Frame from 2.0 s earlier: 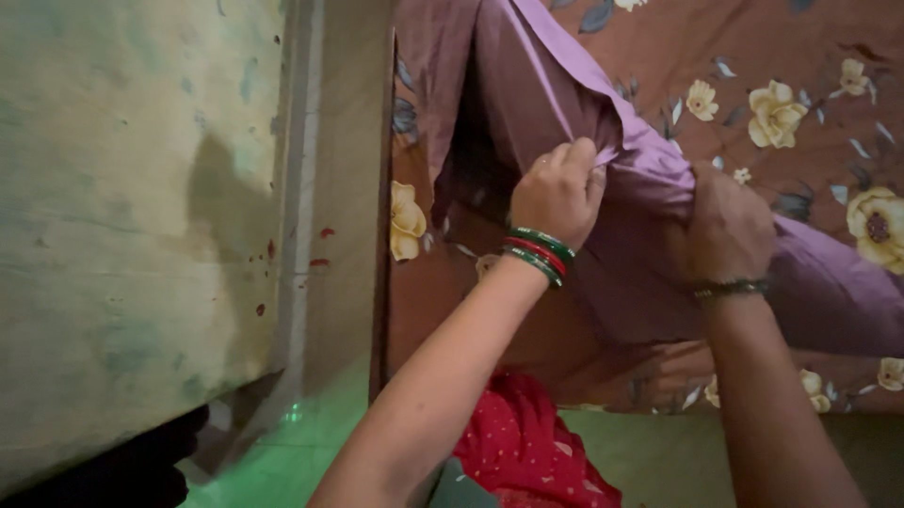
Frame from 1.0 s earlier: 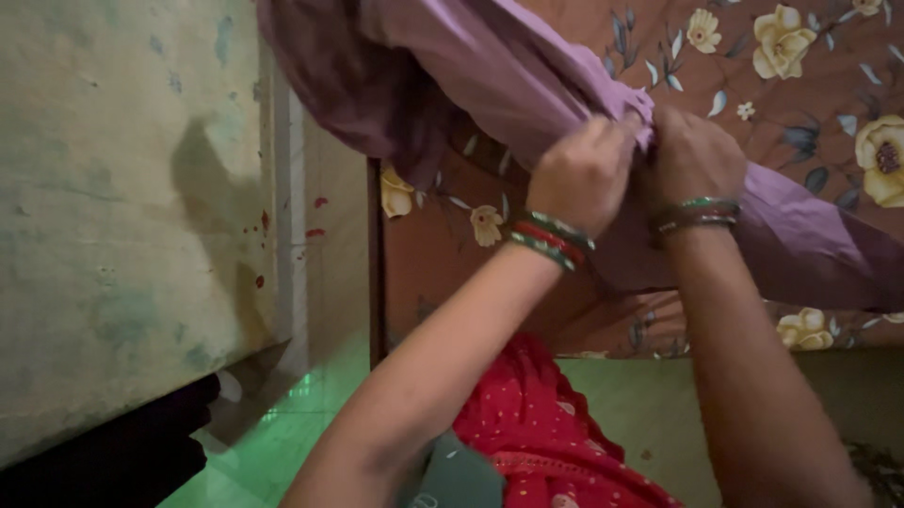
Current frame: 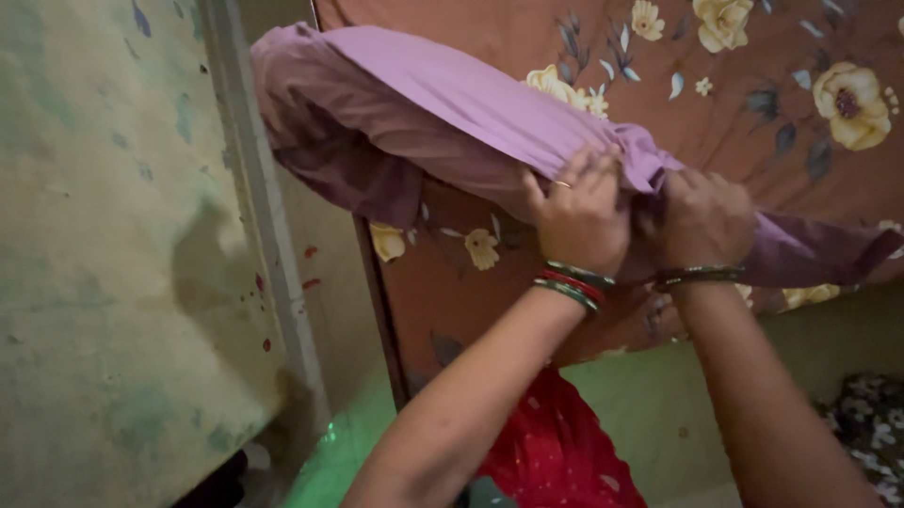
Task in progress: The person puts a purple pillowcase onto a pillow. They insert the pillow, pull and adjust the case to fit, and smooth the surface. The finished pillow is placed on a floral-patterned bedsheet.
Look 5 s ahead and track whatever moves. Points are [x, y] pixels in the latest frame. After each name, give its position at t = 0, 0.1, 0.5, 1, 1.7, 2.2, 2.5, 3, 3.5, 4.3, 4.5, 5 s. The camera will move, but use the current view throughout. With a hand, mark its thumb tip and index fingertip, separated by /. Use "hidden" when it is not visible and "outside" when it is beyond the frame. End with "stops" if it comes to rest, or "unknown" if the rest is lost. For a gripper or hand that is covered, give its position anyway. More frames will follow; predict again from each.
pillow in purple pillowcase: [551, 167] [551, 160] [583, 135] [803, 153] [585, 224] [576, 222] [575, 225] [564, 234] [566, 225] [547, 153] [545, 141] [533, 125]
left hand: [615, 194]/[611, 156] [622, 195]/[630, 156] [698, 109]/[703, 77] [813, 60]/[808, 27] [522, 196]/[516, 186] [523, 220]/[515, 226] [549, 253]/[517, 247] [520, 249]/[518, 235] [520, 200]/[524, 175] [529, 165]/[502, 147] [501, 117]/[482, 97] [486, 107]/[475, 95]
right hand: [642, 198]/[663, 189] [648, 198]/[664, 184] [712, 149]/[726, 141] [854, 132]/outside [591, 199]/[583, 192] [570, 249]/[584, 227] [600, 225]/[614, 195] [634, 249]/[648, 244] [670, 171]/[653, 166] [594, 168]/[592, 156] [586, 112]/[589, 87] [563, 96]/[568, 94]

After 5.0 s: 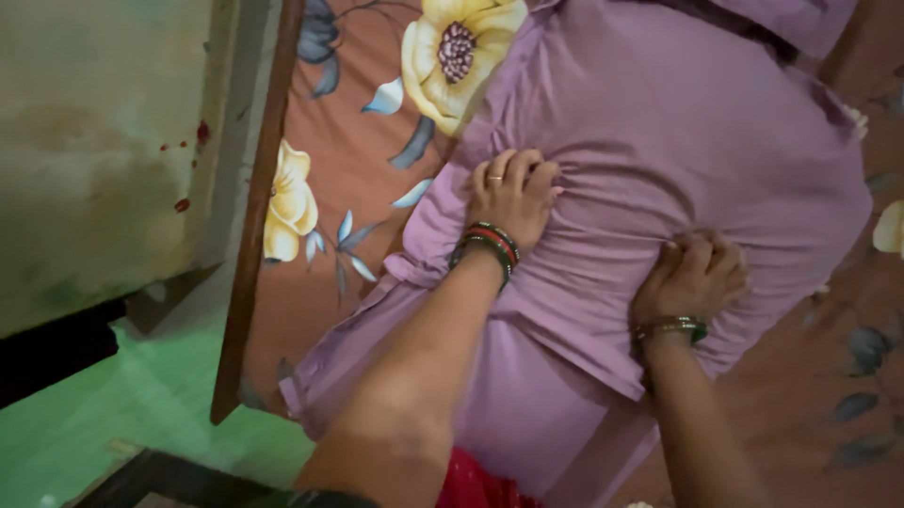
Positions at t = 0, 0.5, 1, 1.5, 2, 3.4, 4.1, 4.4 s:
pillow in purple pillowcase: [600, 261] [602, 251] [601, 239] [635, 226] [683, 191] [678, 167] [675, 176] [683, 172]
left hand: [559, 192]/[554, 168] [563, 162]/[570, 149] outside outside outside outside [605, 28]/outside [606, 20]/outside
right hand: [670, 247]/[679, 247] [690, 220]/[693, 213] [712, 247]/[706, 249] outside outside [823, 264]/[816, 284] [812, 178]/[806, 167] [834, 180]/[824, 179]

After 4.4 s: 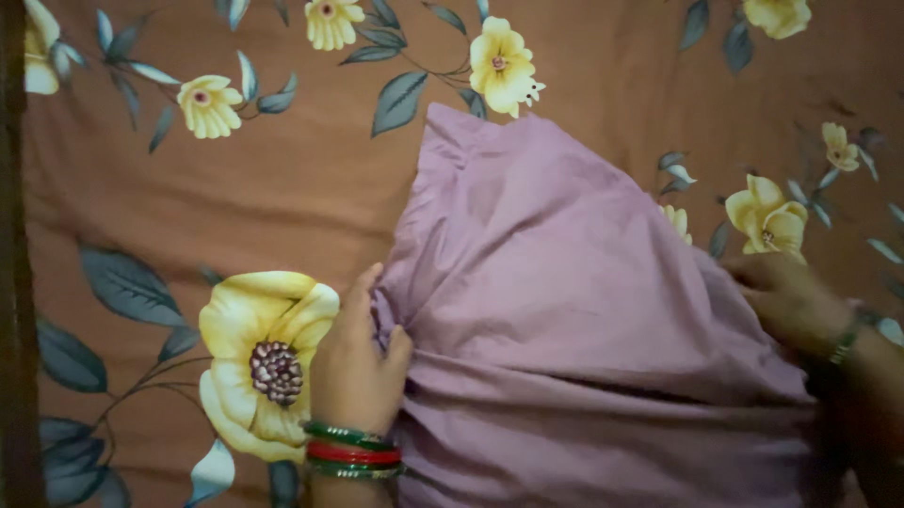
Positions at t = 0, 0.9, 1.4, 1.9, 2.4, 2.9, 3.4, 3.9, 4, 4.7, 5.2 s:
pillow in purple pillowcase: [593, 395] [611, 391] [634, 505] outside outside outside outside outside outside outside outside
left hand: [399, 327]/[373, 262] [381, 292]/[361, 273] [396, 356]/[382, 350] outside outside outside outside outside/[876, 495] outside [508, 397]/[528, 351] [443, 327]/[437, 331]
right hand: [719, 289]/[707, 285] [848, 339]/[833, 337] [886, 402]/[865, 410] [879, 451]/[875, 420] [822, 375]/[780, 367] [815, 507]/[796, 496] outside outside outside outside outside

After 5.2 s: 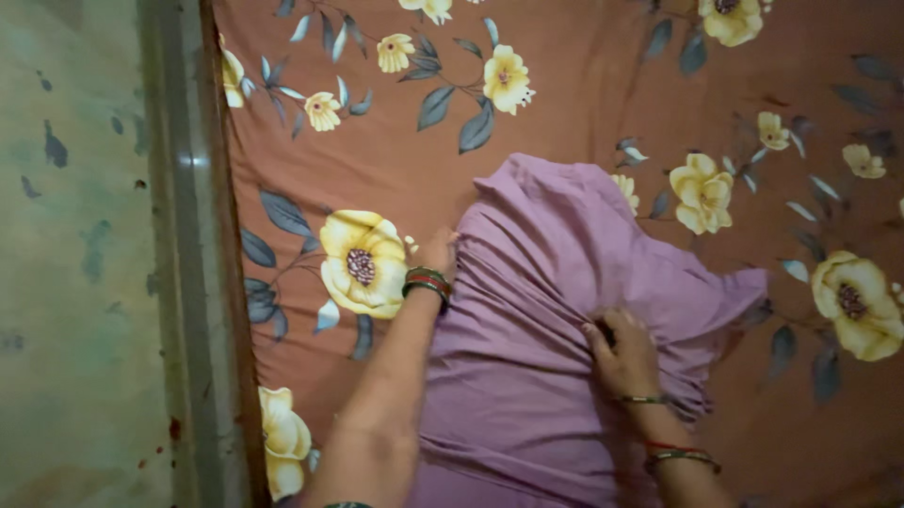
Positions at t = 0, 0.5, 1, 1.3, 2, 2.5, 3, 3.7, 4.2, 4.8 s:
pillow in purple pillowcase: [551, 381] [528, 419] [520, 452] [523, 442] [506, 470] [524, 503] outside outside outside outside
left hand: [453, 230]/[450, 237] [416, 350]/[407, 355] [390, 340]/[384, 339] [394, 347]/[395, 353] [394, 390]/[380, 388] [396, 446]/[383, 421] [446, 486]/[388, 444] [601, 397]/[620, 346] outside outside
right hand: [587, 324]/[591, 319] [566, 359]/[579, 367] [527, 358]/[539, 339] [487, 337]/[501, 314] [518, 400]/[523, 394] [571, 449]/[576, 420] [683, 492]/[710, 447] outside outside outside

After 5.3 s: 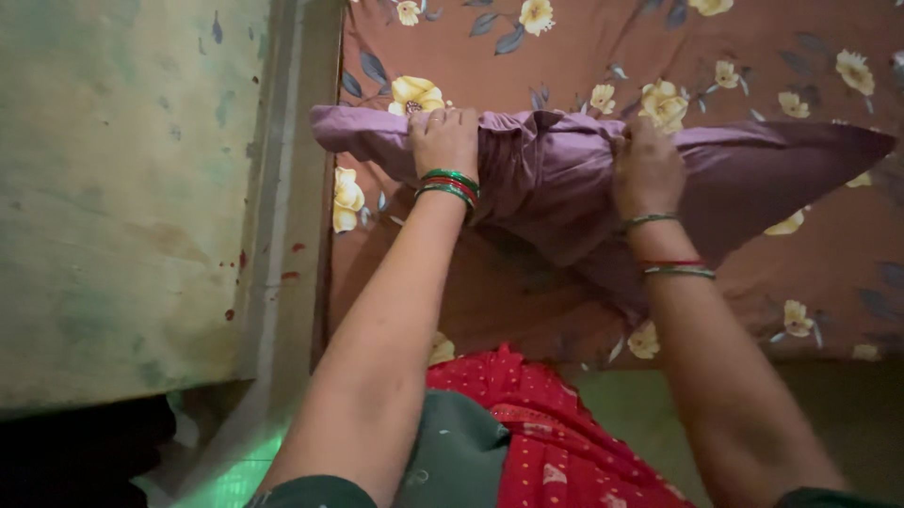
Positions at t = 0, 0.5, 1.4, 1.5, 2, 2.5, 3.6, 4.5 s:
pillow in purple pillowcase: [586, 190] [602, 189] [621, 222] [619, 212] [681, 125] [682, 191] [673, 198] [685, 161]
left hand: [467, 124]/[468, 116] [463, 116]/[469, 120] [623, 247]/[627, 168] [608, 218]/[626, 147] [554, 116]/[575, 86] [684, 199]/[699, 149] [661, 186]/[641, 154] [651, 120]/[654, 114]
right hand: [620, 134]/[631, 136] [748, 150]/[762, 174] [768, 184]/[752, 198] [756, 167]/[741, 181] [877, 33]/[853, 49] [849, 166]/[885, 153] [903, 144]/outside [761, 146]/[775, 147]

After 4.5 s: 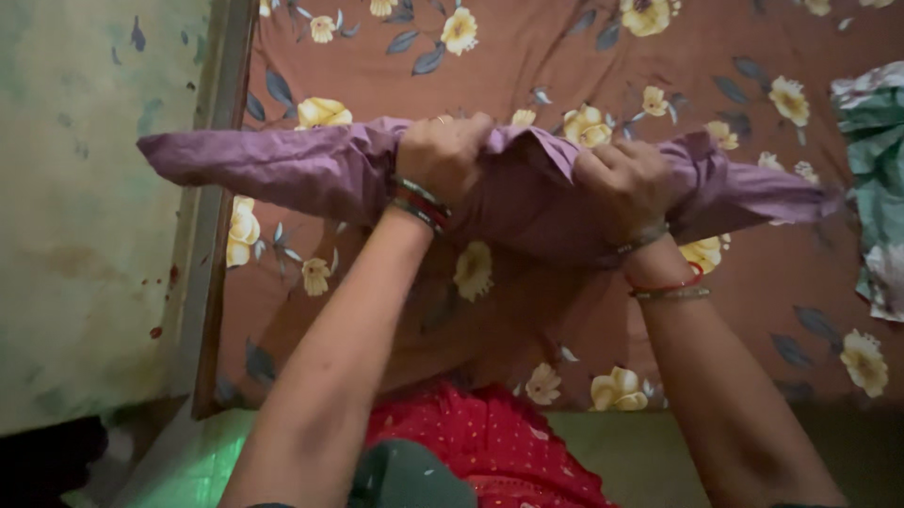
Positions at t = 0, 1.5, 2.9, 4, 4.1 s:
pillow in purple pillowcase: [508, 190] [465, 309] [421, 238] [449, 245] [445, 243]
left hand: [477, 147]/[477, 142] [447, 226]/[448, 205] [312, 232]/[303, 165] [360, 217]/[348, 224] [365, 220]/[350, 225]
right hand: [579, 177]/[590, 179] [504, 252]/[535, 254] [538, 161]/[538, 160] [729, 143]/[726, 151] [730, 153]/[725, 162]

